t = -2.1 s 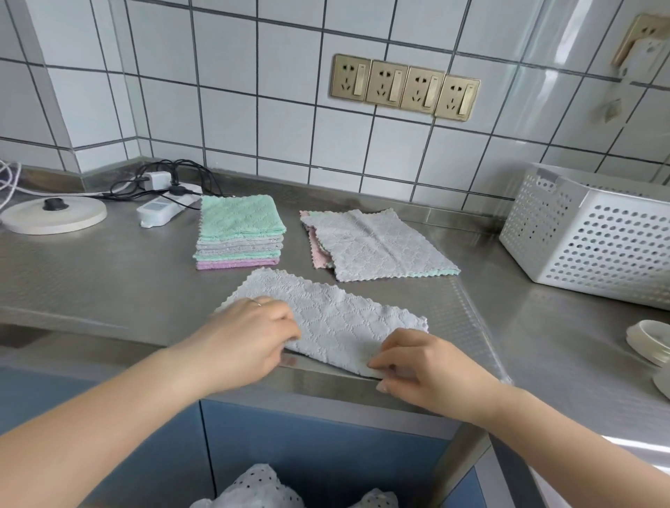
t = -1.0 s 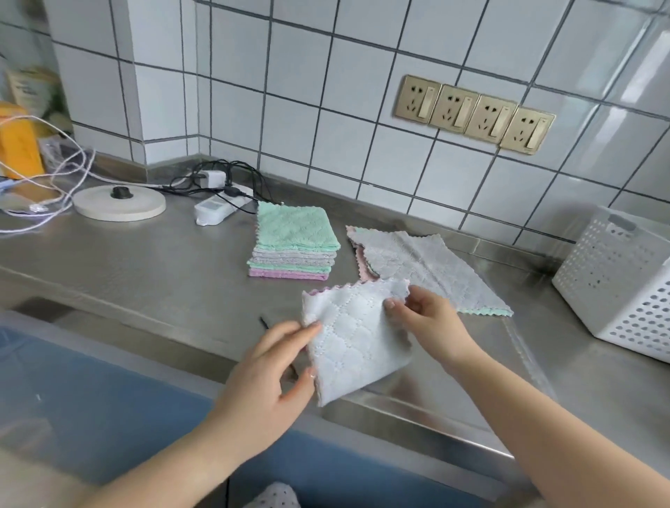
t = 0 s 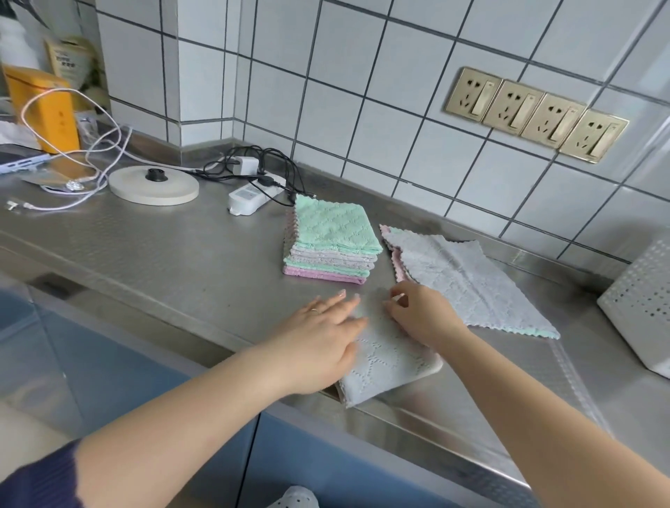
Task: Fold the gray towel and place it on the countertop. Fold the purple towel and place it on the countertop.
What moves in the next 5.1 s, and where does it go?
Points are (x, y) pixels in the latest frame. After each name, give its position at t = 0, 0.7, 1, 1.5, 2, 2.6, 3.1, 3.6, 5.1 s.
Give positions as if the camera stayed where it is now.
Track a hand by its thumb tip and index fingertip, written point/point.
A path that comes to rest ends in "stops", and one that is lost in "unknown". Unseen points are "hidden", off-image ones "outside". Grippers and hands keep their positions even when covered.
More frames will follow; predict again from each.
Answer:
gray towel: (383, 356) (366, 346) (392, 368) (407, 349) (386, 240) (341, 211) (335, 227) (339, 221) (339, 220)
left hand: (358, 336)/(368, 310) (364, 369)/(352, 308) (368, 356)/(344, 339) (361, 331)/(363, 300) (354, 239)/(356, 188) (320, 213)/(311, 186) (332, 207)/(332, 191) (328, 211)/(326, 195) (454, 291)/(446, 293)
right hand: (387, 300)/(388, 296) (377, 359)/(385, 323) (428, 375)/(432, 349) (441, 330)/(436, 298) (424, 238)/(412, 217) (358, 207)/(354, 200) (337, 204)/(335, 192) (347, 212)/(362, 204) (502, 315)/(495, 310)

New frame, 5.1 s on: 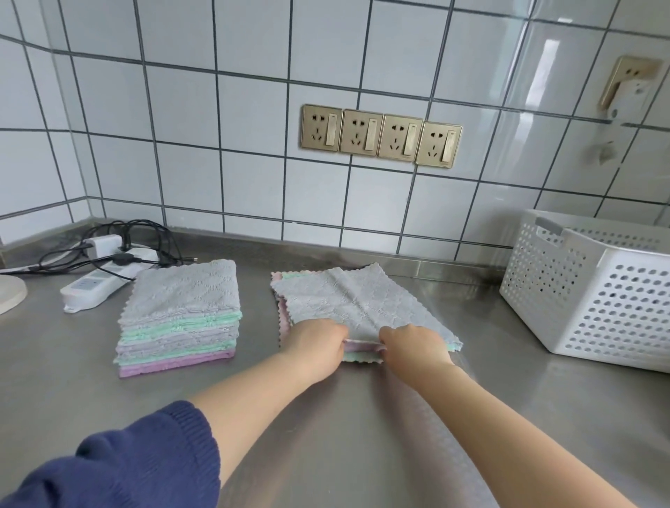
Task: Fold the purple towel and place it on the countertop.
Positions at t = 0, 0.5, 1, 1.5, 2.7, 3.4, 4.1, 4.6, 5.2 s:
purple towel with gray reverse: (361, 306) (359, 302) outside (340, 500) (340, 450) (338, 454) (337, 492) outside (302, 475)
left hand: (338, 334)/(335, 337) (319, 295)/(322, 297) (267, 453)/(251, 466) (235, 409)/(229, 415) (260, 374)/(262, 348) (312, 422)/(301, 374) outside outside/(494, 464) (267, 429)/(280, 400)
right hand: (397, 344)/(392, 339) (444, 320)/(445, 317) (429, 457)/(434, 459) (433, 422)/(448, 430) (417, 387)/(421, 359) (364, 423)/(382, 381) (470, 405)/(472, 381) (518, 431)/(495, 400) (366, 369)/(364, 374)

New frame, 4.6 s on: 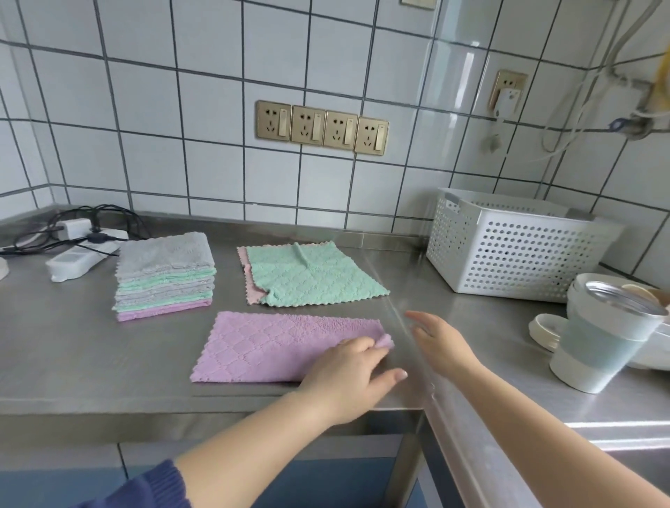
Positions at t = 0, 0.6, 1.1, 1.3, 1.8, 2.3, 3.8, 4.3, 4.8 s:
purple towel with gray reverse: (290, 347) (279, 332) (260, 353) (253, 350) (262, 349) (260, 347) (185, 250) (167, 243) (176, 247)
left hand: (404, 368)/(394, 339) (244, 324)/(252, 308) (206, 380)/(219, 359) (199, 372)/(211, 359) (223, 388)/(227, 349) (261, 386)/(268, 342) (153, 254)/(160, 227) (137, 242)/(142, 230) (159, 226)/(162, 209)
right hand: (414, 325)/(403, 311) (312, 293)/(312, 298) (274, 307)/(284, 316) (265, 304)/(281, 308) (282, 298)/(288, 298) (292, 322)/(299, 311) (227, 243)/(214, 225) (198, 232)/(191, 224) (178, 223)/(173, 214)

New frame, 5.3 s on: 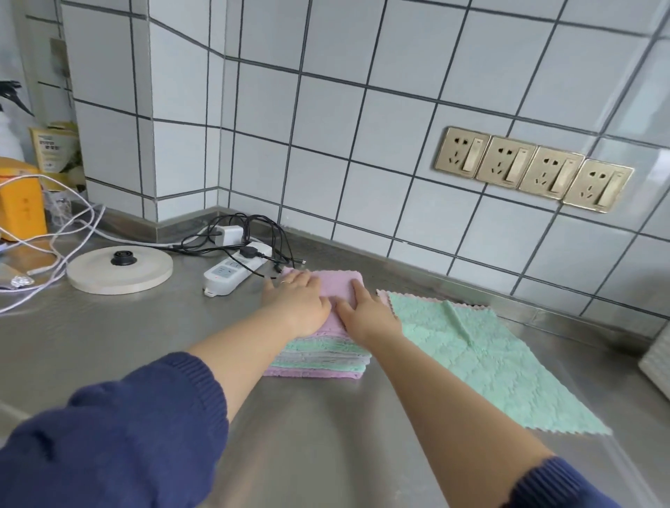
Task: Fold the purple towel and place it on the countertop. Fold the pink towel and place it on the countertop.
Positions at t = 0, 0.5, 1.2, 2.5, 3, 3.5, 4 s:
pink towel with green reverse: (476, 358) (476, 358) (496, 356) (540, 402) (608, 419) outside outside
left hand: (322, 292)/(314, 274) (456, 381)/(452, 371) (463, 386)/(454, 372) (422, 352)/(426, 358) (457, 320)/(461, 316) outside (387, 435)/(381, 431)
right hand: (336, 295)/(353, 279) (487, 392)/(478, 389) (523, 405)/(506, 397) outside/(657, 426) outside outside outside

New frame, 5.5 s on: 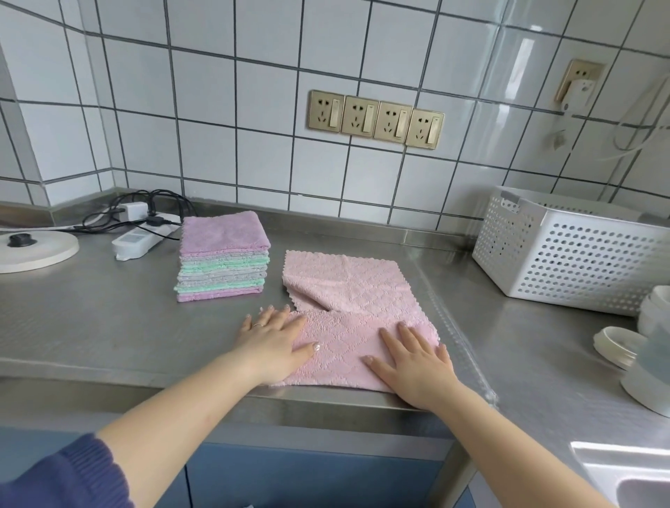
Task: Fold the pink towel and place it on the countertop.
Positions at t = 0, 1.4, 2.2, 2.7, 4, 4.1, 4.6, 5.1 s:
pink towel with green reverse: (343, 351) (328, 351) (305, 352) (298, 351) (310, 349) (307, 340) (300, 337) (303, 360)
left hand: (314, 342)/(305, 311) (392, 338)/(415, 337) (247, 360)/(260, 342) (230, 363)/(244, 365) (277, 374)/(292, 351) (292, 363)/(311, 334) (320, 381)/(323, 337) (297, 333)/(301, 303)
right hand: (367, 355)/(381, 325) (455, 339)/(448, 315) (305, 305)/(307, 300) (297, 307)/(300, 308) (286, 304)/(287, 302) (294, 300)/(292, 300) (322, 316)/(333, 321) (302, 341)/(303, 324)

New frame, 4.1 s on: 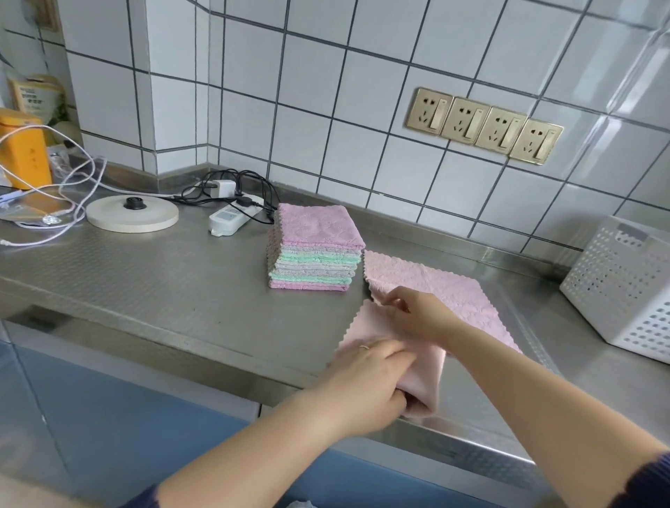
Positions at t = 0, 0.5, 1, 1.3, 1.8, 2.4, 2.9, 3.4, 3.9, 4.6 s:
pink towel with green reverse: (403, 354) (395, 349) (400, 374) (407, 369) (404, 354) (343, 198) (320, 212) (319, 207) (322, 207) (320, 224)
left hand: (400, 379)/(414, 350) (418, 402)/(420, 353) (396, 345)/(397, 312) (395, 362)/(383, 322) (375, 338)/(371, 306) (317, 201)/(320, 176) (301, 209)/(291, 191) (293, 234)/(299, 219) (299, 229)/(301, 227) (315, 228)/(312, 212)
right hand: (387, 307)/(382, 305) (415, 330)/(424, 336) (397, 353)/(393, 334) (416, 372)/(419, 337) (438, 354)/(426, 306) (380, 206)/(363, 186) (347, 213)/(338, 206) (352, 229)/(348, 227) (362, 229)/(358, 228) (323, 227)/(328, 213)

